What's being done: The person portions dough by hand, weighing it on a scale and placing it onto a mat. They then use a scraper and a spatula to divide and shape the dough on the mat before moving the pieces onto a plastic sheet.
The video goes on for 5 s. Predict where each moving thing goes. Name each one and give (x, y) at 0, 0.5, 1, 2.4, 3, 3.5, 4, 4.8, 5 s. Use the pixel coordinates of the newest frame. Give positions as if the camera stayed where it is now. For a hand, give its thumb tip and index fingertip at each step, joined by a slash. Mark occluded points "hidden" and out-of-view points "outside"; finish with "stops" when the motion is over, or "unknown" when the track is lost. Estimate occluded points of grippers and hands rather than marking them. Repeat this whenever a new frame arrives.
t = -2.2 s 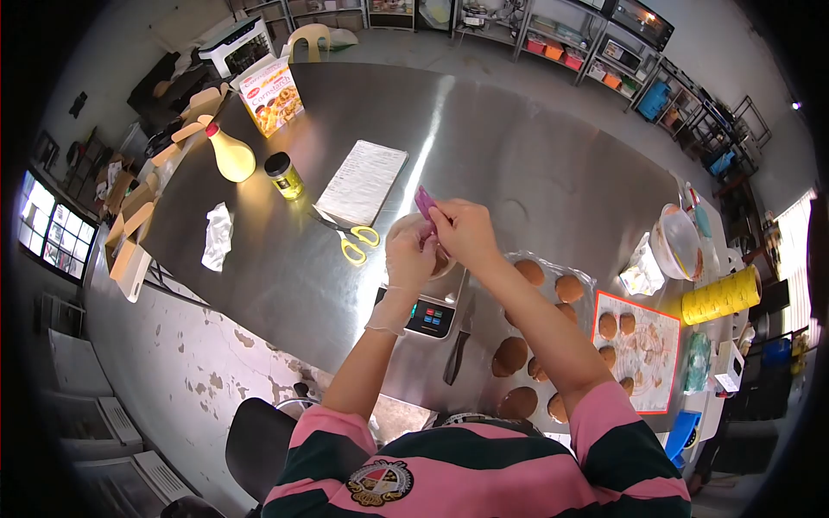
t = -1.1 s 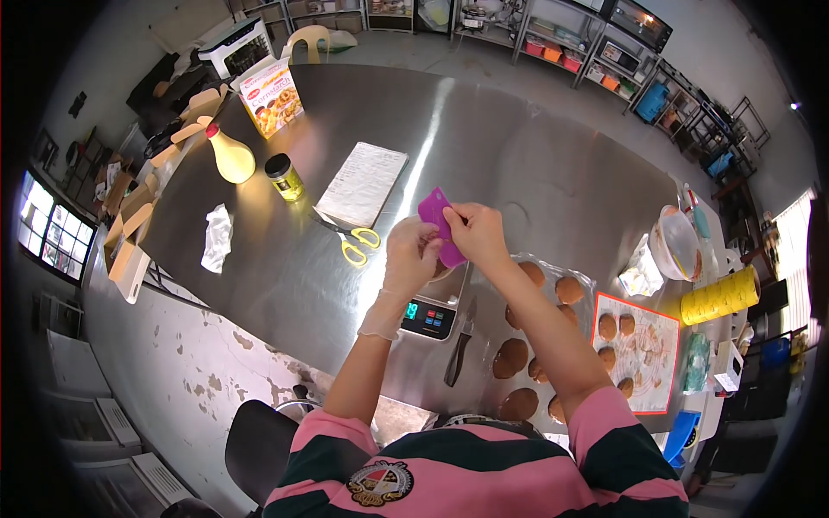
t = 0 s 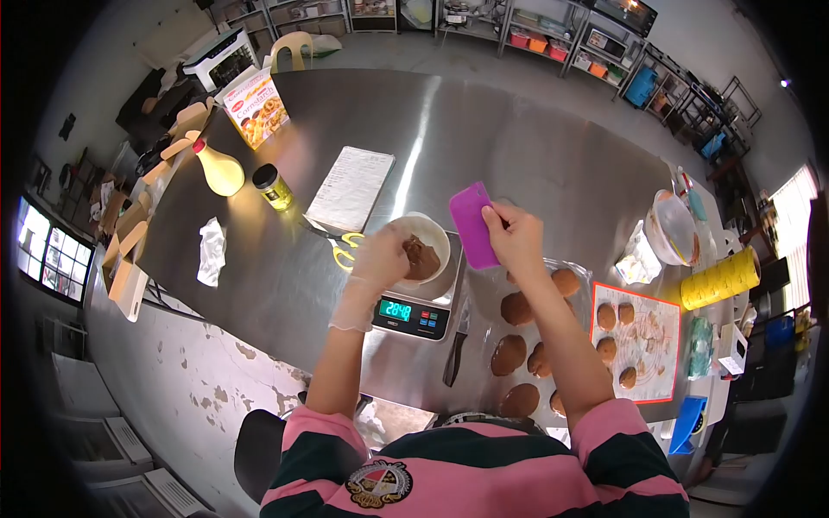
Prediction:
purple plastic dough scraper: (474, 225) (509, 236) (532, 254) (686, 340) (682, 348) (662, 333) (667, 316) (659, 310) (655, 317)
left hand: (400, 250)/(407, 239) (417, 258)/(412, 232) (423, 241)/(416, 216) (580, 354)/(586, 348) (638, 371)/(633, 361) (638, 393)/(633, 383) (635, 393)/(632, 385) (637, 380)/(633, 372) (635, 380)/(632, 372)
right hand: (486, 209)/(488, 201) (530, 222)/(525, 223) (554, 243)/(546, 241) (700, 341)/(692, 337) (687, 344)/(688, 342) (667, 328)/(670, 325) (672, 310)/(673, 306) (663, 305)/(663, 299) (658, 312)/(657, 307)

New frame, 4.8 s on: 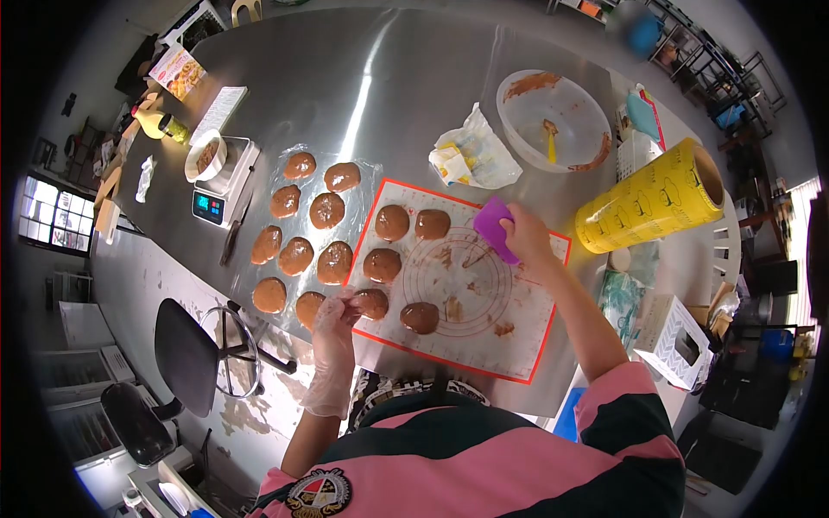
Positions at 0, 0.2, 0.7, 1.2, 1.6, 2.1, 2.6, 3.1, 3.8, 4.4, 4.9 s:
purple plastic dough scraper: (496, 229) (480, 237) (466, 241) (460, 284) (495, 281) (508, 245) (528, 304) (491, 313) (466, 299) (500, 316) (492, 322)
left hand: (337, 302)/(348, 292) (340, 303)/(352, 293) (338, 309)/(349, 299) (342, 312)/(355, 303) (351, 310)/(365, 300) (357, 306)/(371, 298) (363, 306)/(376, 299) (367, 302)/(380, 299) (389, 322)/(398, 313) (443, 326)/(460, 308) (469, 341)/(471, 302)
right hand: (502, 222)/(507, 215) (487, 231)/(490, 223) (469, 234)/(471, 226) (464, 279)/(462, 272) (499, 272)/(495, 256) (517, 239)/(523, 232) (531, 301)/(538, 286) (502, 310)/(515, 305) (475, 297)/(486, 291) (510, 311)/(515, 306) (506, 317)/(514, 309)

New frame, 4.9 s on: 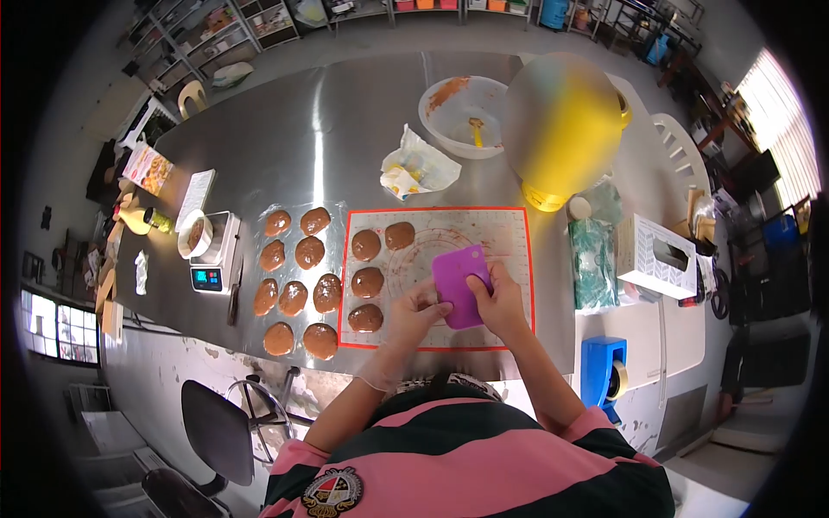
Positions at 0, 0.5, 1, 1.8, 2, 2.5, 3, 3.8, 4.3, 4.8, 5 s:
purple plastic dough scraper: (462, 286) (460, 283) (549, 271) (424, 304) (364, 320) (380, 358) (418, 354) (460, 272) (439, 227) (540, 328) (557, 338)
brown dough piece: (310, 253) (310, 253) (310, 253) (310, 253) (310, 253) (310, 253) (310, 253) (310, 253) (301, 260) (482, 237) (495, 221)
left hand: (450, 310)/(443, 279) (421, 288)/(431, 285) (298, 228)/(308, 215) (167, 236)/(174, 236) (160, 225)/(178, 225) (180, 222)/(187, 218) (245, 266)/(246, 248) (297, 254)/(293, 236) (295, 269)/(301, 248) (478, 237)/(482, 226) (496, 241)/(504, 226)
right hand: (472, 277)/(478, 270) (468, 279)/(478, 270) (556, 264)/(561, 260) (431, 295)/(440, 293) (371, 315)/(380, 313) (384, 355)/(397, 355) (426, 350)/(437, 350) (466, 265)/(474, 259) (446, 218)/(454, 218) (555, 323)/(561, 323) (570, 333)/(574, 333)

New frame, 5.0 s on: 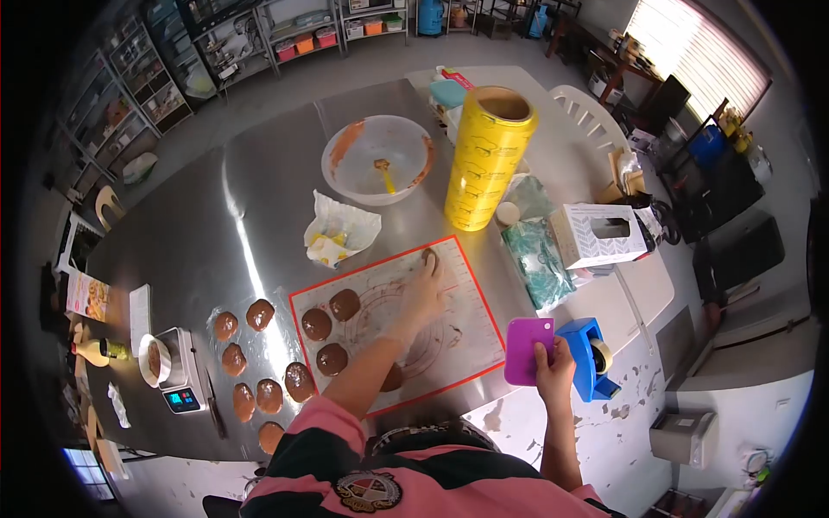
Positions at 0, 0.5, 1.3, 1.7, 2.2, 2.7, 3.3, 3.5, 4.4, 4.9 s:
purple plastic dough scraper: (528, 351) (524, 314) (449, 250) (437, 256) (440, 260) (436, 269) (355, 298) (371, 296) (461, 279) (453, 290)
brown dough piece: (430, 260) (435, 270) (426, 271) (429, 278) stops
brown dough piece: (345, 304) (345, 304) (345, 304) (345, 304) (345, 304) (345, 304) (345, 304) (351, 306) (392, 284) (398, 286)
left hand: (438, 280)/(441, 263) (440, 274)/(441, 262) (435, 286)/(417, 269) (438, 282)/(428, 270) (438, 275)/(429, 266) (367, 285)/(354, 263) (349, 313)/(334, 291) (359, 315)/(346, 293) (392, 285)/(387, 275) (390, 298)/(405, 282)
right hand: (540, 342)/(543, 340) (533, 307)/(537, 304) (455, 243)/(461, 236) (438, 250)/(435, 240) (445, 264)/(446, 256) (442, 256)/(445, 250) (360, 288)/(364, 279) (374, 291)/(378, 281) (468, 272)/(474, 265) (463, 281)/(469, 274)

